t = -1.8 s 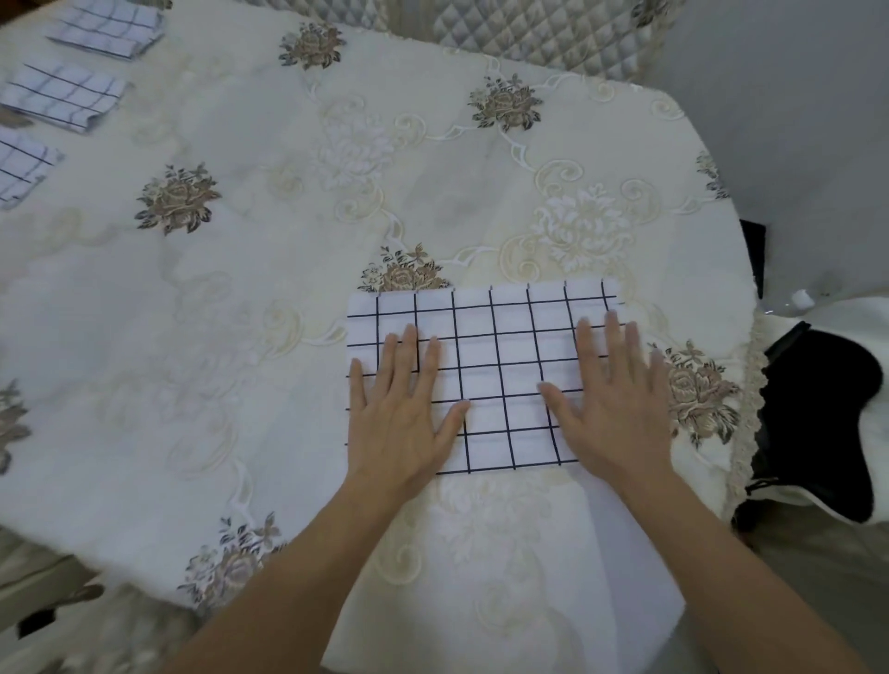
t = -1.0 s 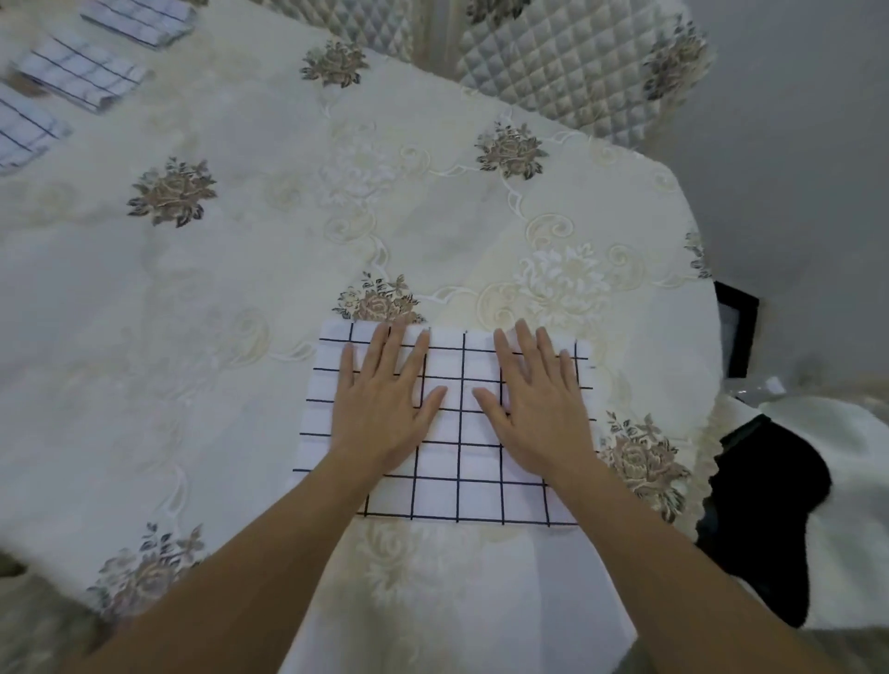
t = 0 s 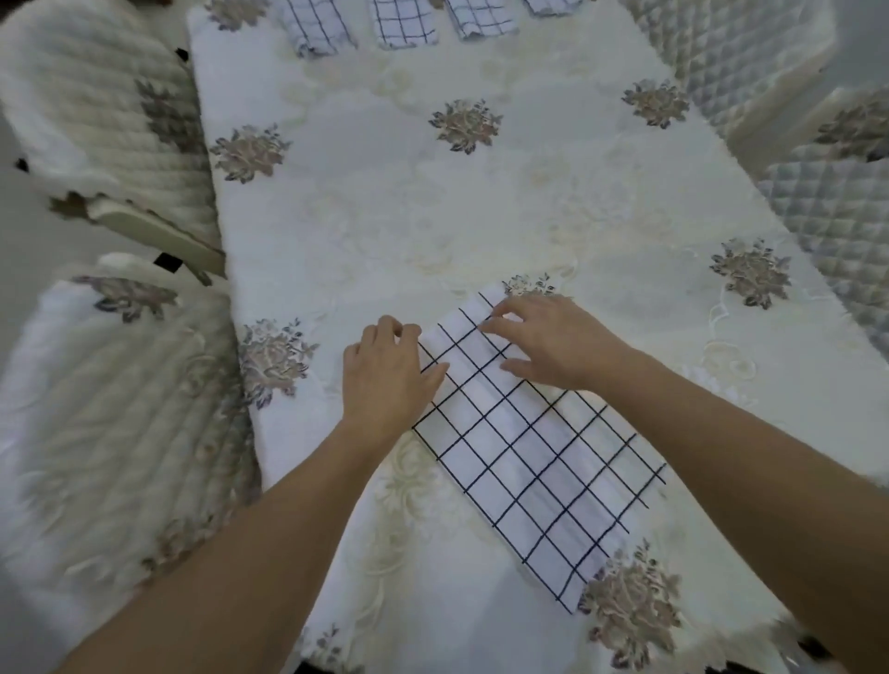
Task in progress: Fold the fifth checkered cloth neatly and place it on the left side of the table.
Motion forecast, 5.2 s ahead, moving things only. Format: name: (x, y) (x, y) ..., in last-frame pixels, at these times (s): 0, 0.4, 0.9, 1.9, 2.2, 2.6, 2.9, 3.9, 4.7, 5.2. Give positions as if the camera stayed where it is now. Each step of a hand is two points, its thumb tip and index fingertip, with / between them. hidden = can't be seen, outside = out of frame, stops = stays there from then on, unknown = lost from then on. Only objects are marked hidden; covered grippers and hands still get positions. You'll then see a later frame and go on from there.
white checkered cloth: (525, 445) (532, 443) (535, 442) (455, 395) (448, 384) (473, 425) (490, 440) (479, 450) (471, 442) (476, 441)
left hand: (442, 363)/(412, 334) (434, 362)/(398, 342) (438, 362)/(409, 338) (359, 301)/(347, 294) (353, 289)/(341, 287) (409, 403)/(408, 393) (454, 485)/(462, 473) (463, 466)/(430, 412) (492, 485)/(445, 424) (481, 461)/(440, 403)
right hand: (507, 367)/(488, 329) (458, 331)/(430, 307) (457, 343)/(441, 320) (410, 288)/(413, 282) (408, 267)/(405, 271) (485, 339)/(458, 335) (553, 425)/(522, 408) (508, 438)/(498, 395) (468, 432)/(474, 375) (464, 413)/(475, 355)

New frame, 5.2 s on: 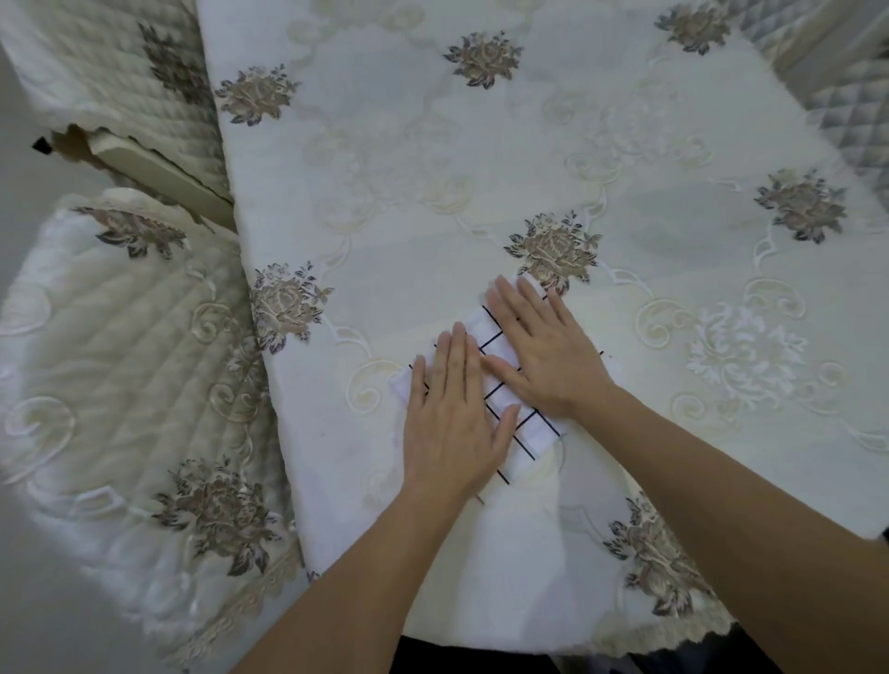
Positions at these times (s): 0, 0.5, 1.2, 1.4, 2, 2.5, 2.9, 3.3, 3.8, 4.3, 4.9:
white checkered cloth: (500, 382) (507, 383) (498, 387) (498, 387) (507, 388) (540, 366) (551, 368) (544, 377) (535, 395) (528, 397) (532, 403)
left hand: (506, 402)/(461, 343) (489, 398)/(441, 341) (530, 329)/(559, 298) (530, 333)/(560, 304) (552, 336)/(578, 310) (591, 292)/(587, 284) (560, 300)/(566, 302) (503, 353)/(510, 357) (484, 397)/(500, 380) (487, 419)/(494, 394) (502, 404)/(511, 390)
right hand: (487, 353)/(497, 294) (509, 330)/(520, 270) (577, 355)/(597, 333) (568, 348)/(600, 328) (574, 351)/(592, 345) (601, 330)/(631, 345) (604, 340)/(594, 324) (566, 407)/(581, 367) (560, 432)/(558, 407) (547, 441)/(542, 425) (531, 456)/(534, 436)

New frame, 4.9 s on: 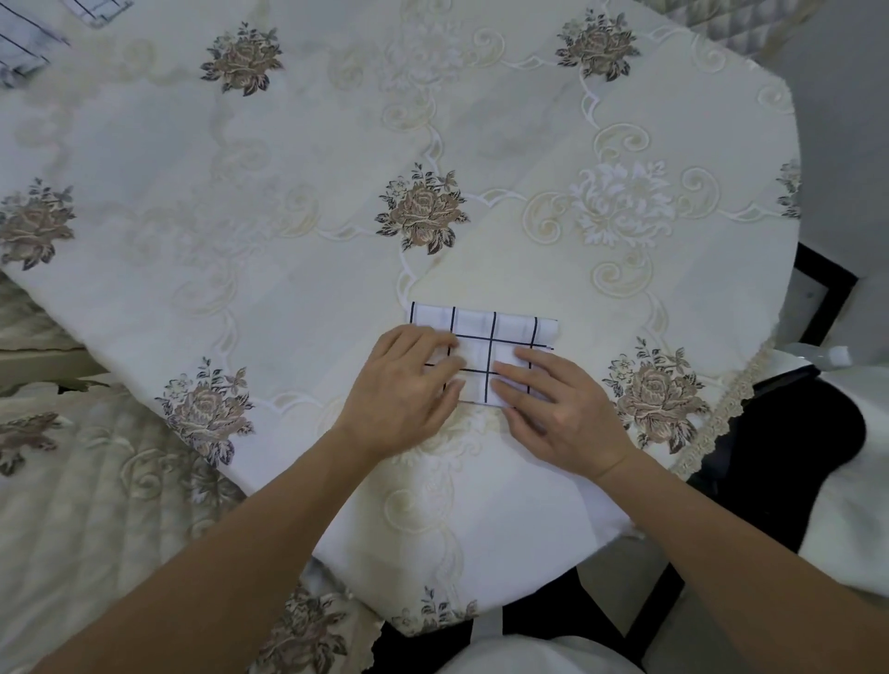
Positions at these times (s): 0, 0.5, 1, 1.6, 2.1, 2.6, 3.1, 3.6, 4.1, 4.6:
white checkered cloth: (481, 356) (486, 356) (479, 357) (491, 356) (468, 355) (474, 357) (480, 357) (482, 345) (501, 336) (479, 351)
left hand: (456, 374)/(457, 356) (482, 360)/(466, 298) (479, 361)/(458, 295) (483, 353)/(475, 297) (434, 360)/(418, 306) (411, 342)/(368, 296) (454, 405)/(455, 417) (449, 366)/(451, 379) (466, 346)/(459, 354) (410, 377)/(433, 382)
right hand: (507, 399)/(499, 381) (512, 408)/(501, 381) (446, 362)/(486, 303) (502, 367)/(545, 314) (491, 373)/(530, 312) (516, 336)/(531, 288) (476, 305)/(481, 299) (489, 310)/(509, 309) (515, 305)/(519, 307) (491, 290)/(512, 319)

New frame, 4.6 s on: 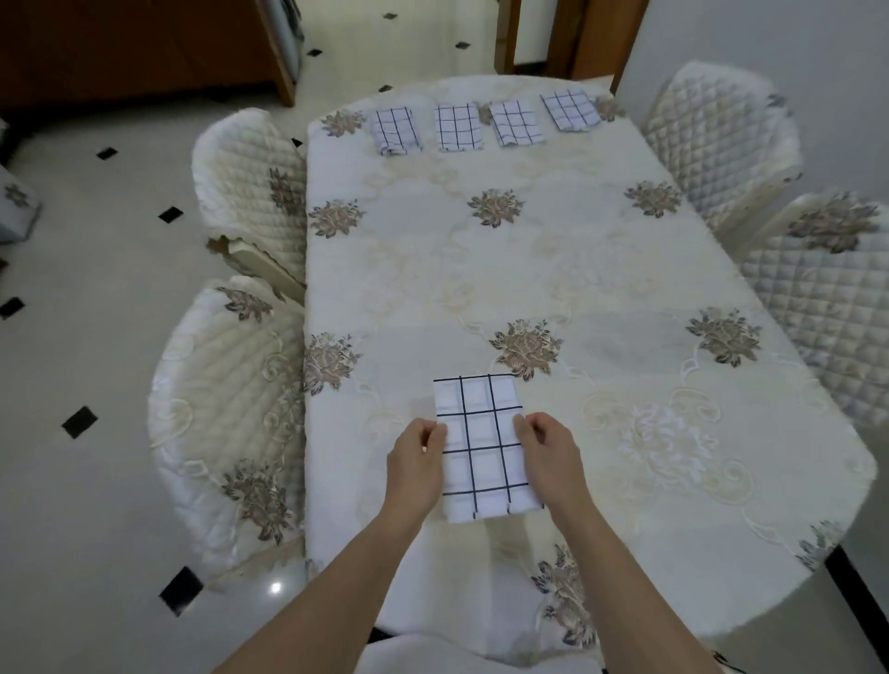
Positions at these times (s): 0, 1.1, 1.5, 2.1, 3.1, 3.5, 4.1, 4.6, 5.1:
white checkered cloth: (485, 445) outside outside outside (71, 84) (137, 58) (271, 17) (360, 32) (378, 63)
left hand: (439, 425)/(448, 439) outside outside outside (37, 62)/(37, 70) (109, 30)/(109, 38) outside outside/(351, 1) (396, 30)/(388, 31)
right hand: (518, 419)/(518, 445) outside outside outside (87, 68)/(74, 72) (151, 46)/(138, 50) (283, 8)/(276, 17) (363, 23)/(348, 25) (365, 50)/(355, 45)

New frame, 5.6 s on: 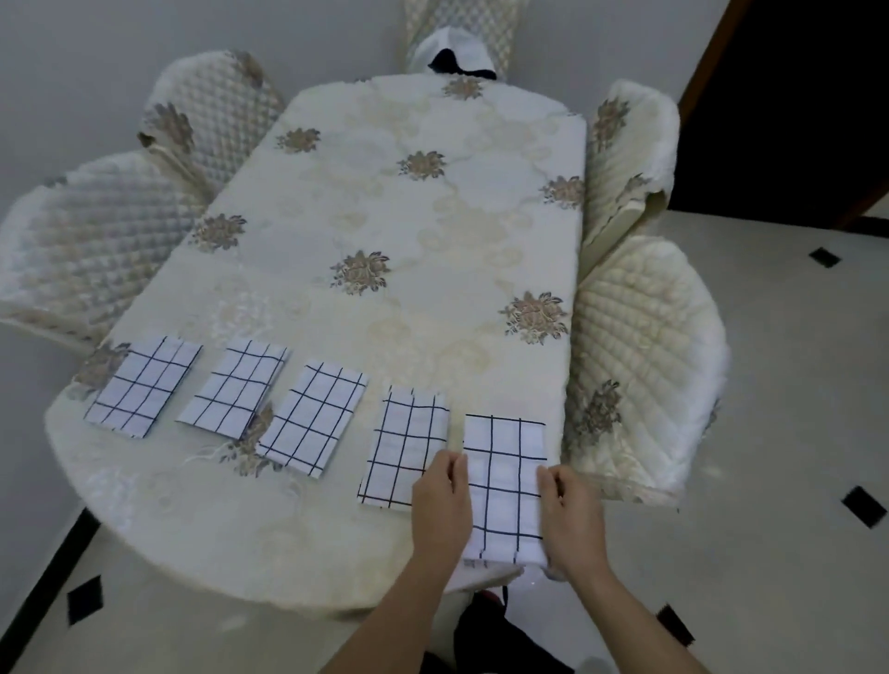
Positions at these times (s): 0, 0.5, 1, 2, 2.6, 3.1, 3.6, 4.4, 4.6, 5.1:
white checkered cloth: (504, 486) (496, 467) (497, 443) stops
white checkered cloth: (406, 446) (406, 446) (406, 446) (401, 436) (405, 441) (412, 438) (410, 434) (414, 428) stops
left hand: (461, 458)/(466, 477) (461, 434)/(461, 457) (457, 417)/(461, 427) (424, 470)/(424, 459) (376, 464)/(365, 433) (378, 500)/(385, 453) (374, 519)/(377, 467) (383, 496)/(381, 445) (380, 495)/(378, 443) (345, 472)/(344, 434)
right hand: (544, 473)/(541, 500) (536, 447)/(530, 471) (535, 427)/(533, 437) (505, 472)/(506, 462) (429, 480)/(438, 463) (412, 494)/(425, 468) (388, 508)/(417, 475) (399, 497)/(426, 468) (395, 496)/(424, 468) (372, 480)/(393, 444)

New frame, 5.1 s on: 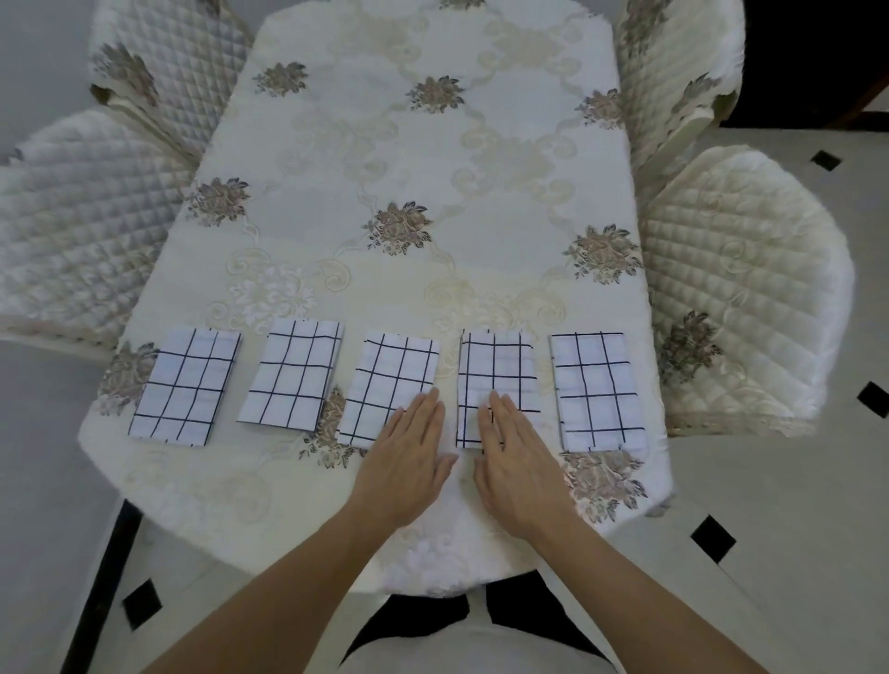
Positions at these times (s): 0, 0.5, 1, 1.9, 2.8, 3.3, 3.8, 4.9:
left hand: (452, 449)/(433, 408) (354, 482)/(354, 434) (368, 475)/(358, 424) (361, 470)/(352, 419) (265, 454)/(266, 412) (264, 458)/(266, 417) (229, 451)/(231, 406) (160, 447)/(178, 410)
right hand: (483, 452)/(491, 411) (391, 476)/(408, 436) (384, 470)/(413, 431) (380, 475)/(406, 432) (286, 458)/(319, 423) (288, 463)/(319, 427) (262, 453)/(292, 412) (178, 454)/(213, 417)

